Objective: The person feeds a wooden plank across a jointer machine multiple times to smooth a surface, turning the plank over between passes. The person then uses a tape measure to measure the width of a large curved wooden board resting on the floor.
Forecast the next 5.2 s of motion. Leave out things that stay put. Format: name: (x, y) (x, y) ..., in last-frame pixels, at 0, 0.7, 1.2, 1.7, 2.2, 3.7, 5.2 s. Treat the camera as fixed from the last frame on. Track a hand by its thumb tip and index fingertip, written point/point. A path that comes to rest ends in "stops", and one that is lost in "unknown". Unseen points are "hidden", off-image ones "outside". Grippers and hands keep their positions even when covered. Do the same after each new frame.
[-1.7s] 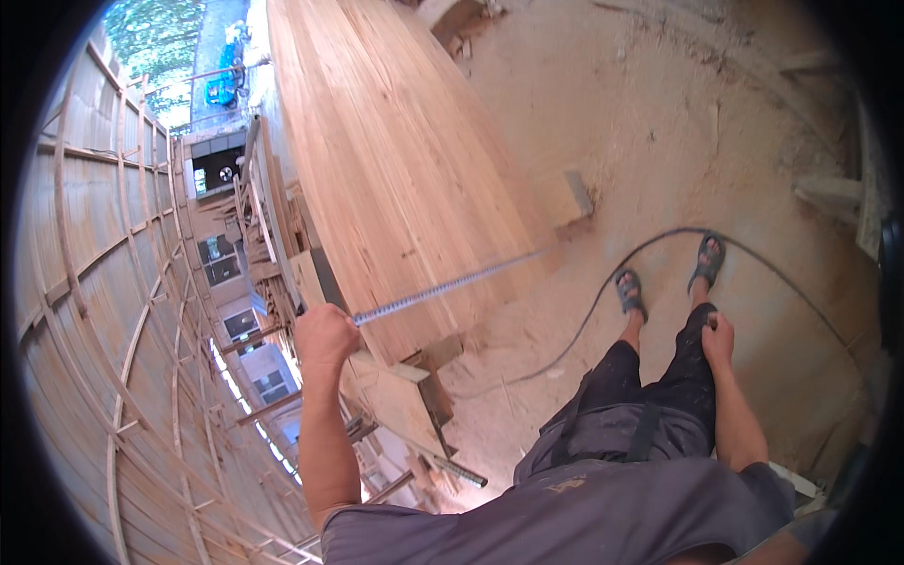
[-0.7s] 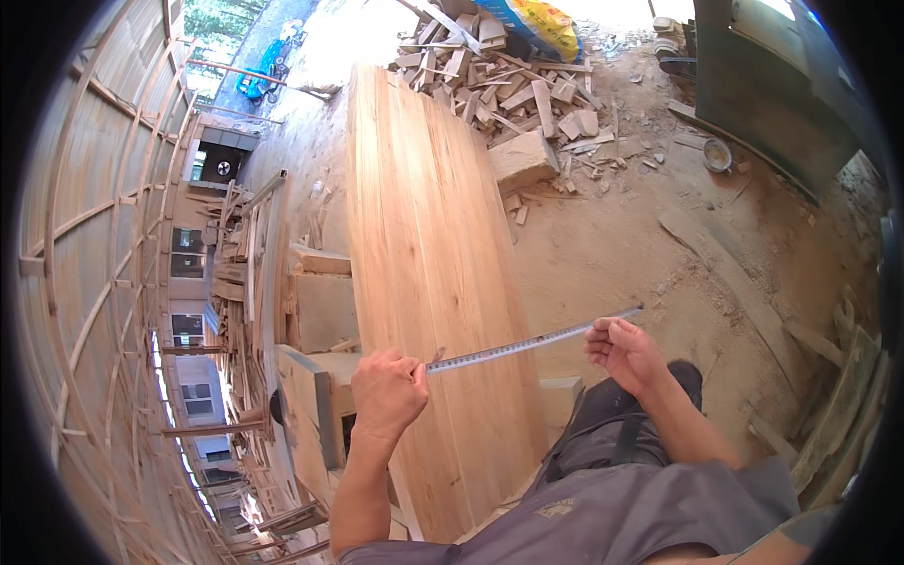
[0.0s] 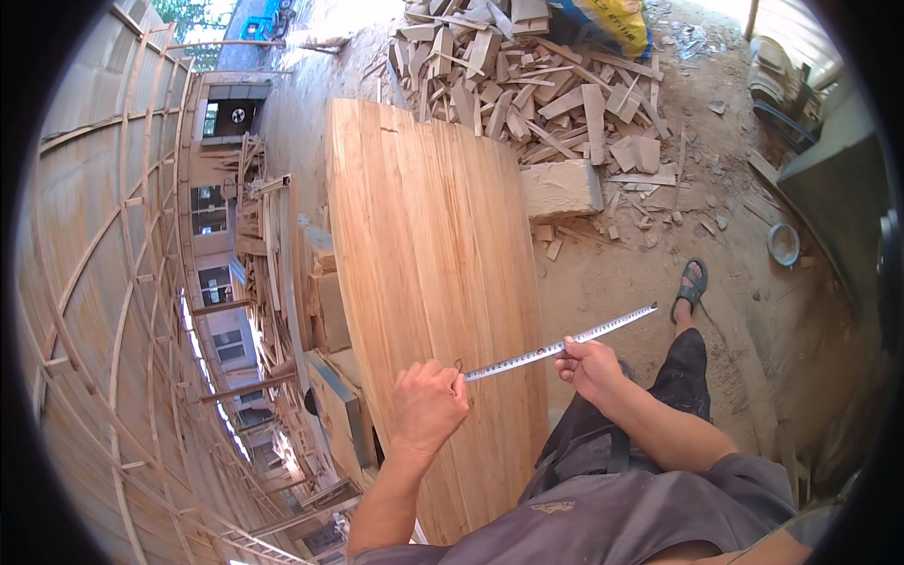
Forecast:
yellow tape measure: (445, 384) (320, 187) (337, 142) (334, 130) (292, 108) (372, 138) outside
left hand: (456, 379)/(451, 381) (329, 179)/(323, 183) (345, 137)/(338, 142) (343, 126)/(334, 130) (303, 104)/(298, 103) (376, 137)/(374, 142) outside
right hand: (569, 339)/(564, 345) (662, 287)/(666, 282) (652, 333)/(659, 322) (659, 336)/(664, 322) (658, 334)/(662, 322) (670, 320)/(672, 309) outside

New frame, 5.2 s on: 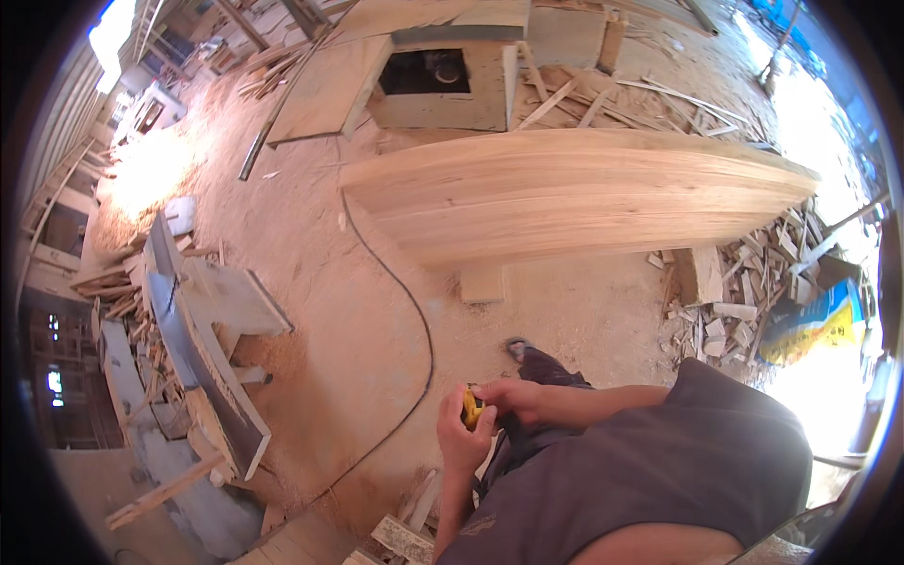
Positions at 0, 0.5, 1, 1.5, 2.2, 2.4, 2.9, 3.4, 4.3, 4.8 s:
yellow tape measure: (472, 410) (371, 324) (288, 201) (308, 132) (315, 116) (315, 116) (315, 116) (315, 116) hidden hidden
long narrow wooden plank: (593, 145) (593, 145) (593, 145) (593, 145) (593, 145) (593, 145) (593, 145) (593, 145) (587, 163) (591, 159)
left hand: (494, 407)/(468, 387) (362, 397)/(345, 386) (312, 412)/(312, 410) (223, 284)/(224, 282) (271, 172)/(274, 171) (288, 131)/(293, 128) (293, 187)/(301, 186) (336, 165)/(351, 161) (442, 160)/(457, 162) (442, 164)/(460, 167)
right hand: (475, 389)/(469, 408) (368, 319)/(374, 332) (284, 201)/(296, 203) (309, 137)/(331, 124) (310, 126)/(319, 109) (306, 173)/(317, 170) (298, 230)/(315, 241) (346, 183)/(368, 210) (372, 180)/(391, 206) (370, 174)/(389, 202)

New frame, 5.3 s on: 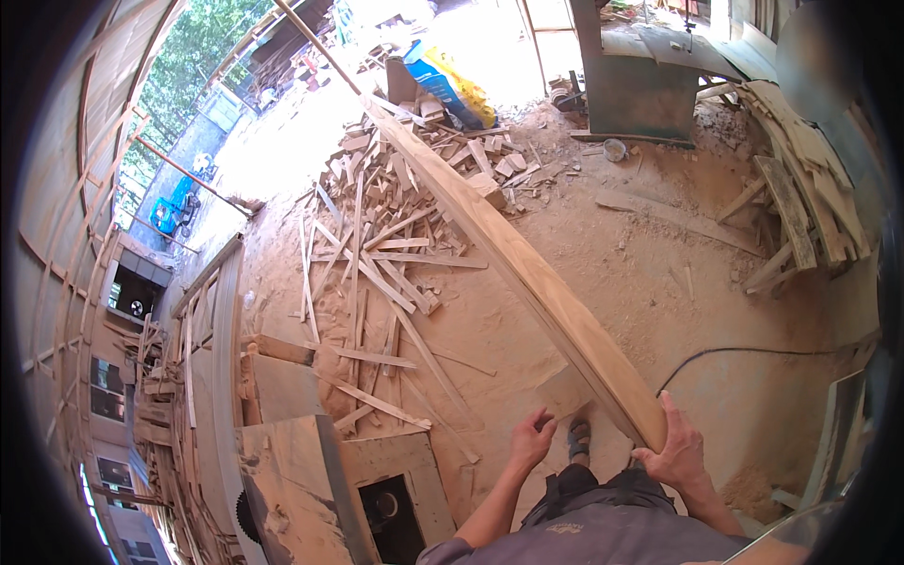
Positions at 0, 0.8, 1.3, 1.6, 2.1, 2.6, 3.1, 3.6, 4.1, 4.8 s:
long narrow wooden plank: (517, 254) (513, 257) (549, 279) (608, 319) (721, 428) (762, 535) hidden hidden hidden hidden
left hand: (554, 422)/(545, 409) (550, 435)/(540, 421) (568, 373)/(544, 351) (553, 266)/(570, 259) (683, 376)/(704, 356) (838, 457)/(840, 437) unknown
right hand: (638, 454)/(670, 393) (636, 447)/(664, 388) (673, 462)/(693, 414) (750, 548)/(781, 507) (712, 564)/(743, 549) outside unknown

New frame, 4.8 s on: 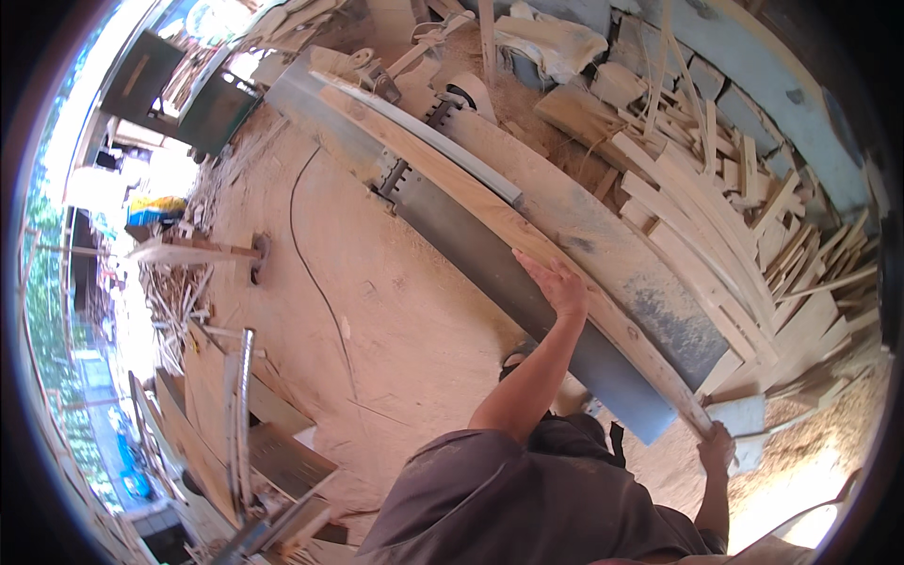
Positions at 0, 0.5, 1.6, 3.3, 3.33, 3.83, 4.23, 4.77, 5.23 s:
long narrow wooden plank: (520, 237) (570, 281) (580, 289) (458, 185) (457, 185) (433, 167) (408, 150) (394, 138) (402, 140)
left hand: (552, 259)/(516, 253) (601, 303)/(566, 295) (536, 237)/(500, 233) (416, 147)/(391, 144) (415, 148)/(390, 145) (395, 137)/(375, 132) (377, 126)/(359, 121) (367, 116)/(346, 117) (410, 141)/(382, 144)
right hand: (700, 448)/(714, 425) (729, 480)/(746, 456) (730, 457)/(736, 445) (684, 396)/(693, 381) (684, 396)/(692, 380) (666, 377)/(675, 363) (647, 357)/(659, 343) (617, 327)/(633, 311) (586, 320)/(573, 309)

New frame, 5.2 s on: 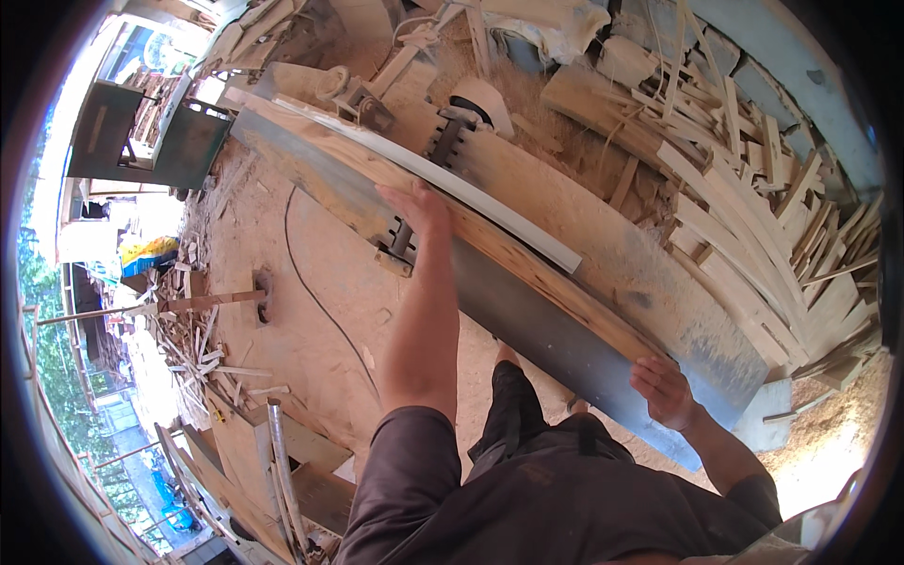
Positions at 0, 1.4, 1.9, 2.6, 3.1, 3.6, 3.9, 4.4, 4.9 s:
long narrow wooden plank: (410, 191) (397, 182) (396, 183) (380, 163) (339, 144) (308, 129) (301, 123) (266, 162) (280, 217)
left hand: (416, 179)/(380, 185) (348, 149)/(326, 143) (357, 160)/(332, 157) (385, 166)/(357, 153) (353, 151)/(326, 138) (324, 134)/(310, 123) (334, 124)/(310, 117) (334, 182)/(294, 183) (364, 336)/(371, 326)
right hand: (648, 388)/(636, 381) (565, 327)/(567, 327) (527, 301)/(527, 300) (459, 260)/(454, 252) (412, 229)/(410, 223) (373, 198)/(365, 189) (372, 177)/(359, 171) (357, 240)/(339, 209) (387, 353)/(386, 317)

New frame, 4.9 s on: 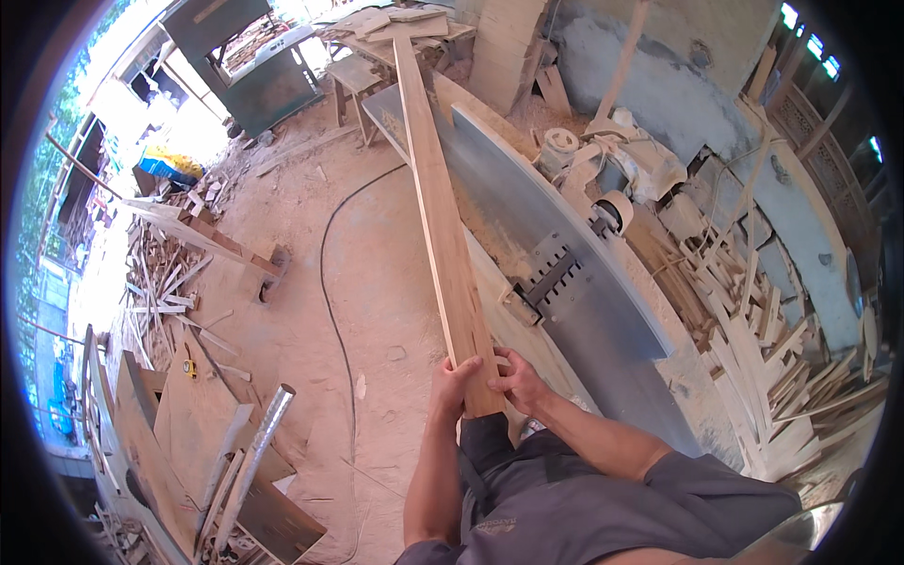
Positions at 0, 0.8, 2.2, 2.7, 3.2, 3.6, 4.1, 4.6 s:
long narrow wooden plank: (438, 212) (407, 214) (379, 311) (355, 313) (326, 290) (327, 282) (347, 311) (405, 240)
left hand: (478, 360)/(475, 355) (416, 415)/(382, 388) (369, 458)/(374, 454) (380, 462)/(385, 458) (376, 463)/(368, 459) (373, 462)/(372, 454) (385, 474)/(381, 470) (374, 463)/(359, 451)
right hand: (490, 383)/(489, 351) (450, 403)/(453, 397) (504, 426)/(505, 425) (542, 395)/(545, 389) (535, 394)/(541, 390) (533, 393)/(541, 390) (512, 389)/(509, 383) (431, 390)/(407, 398)

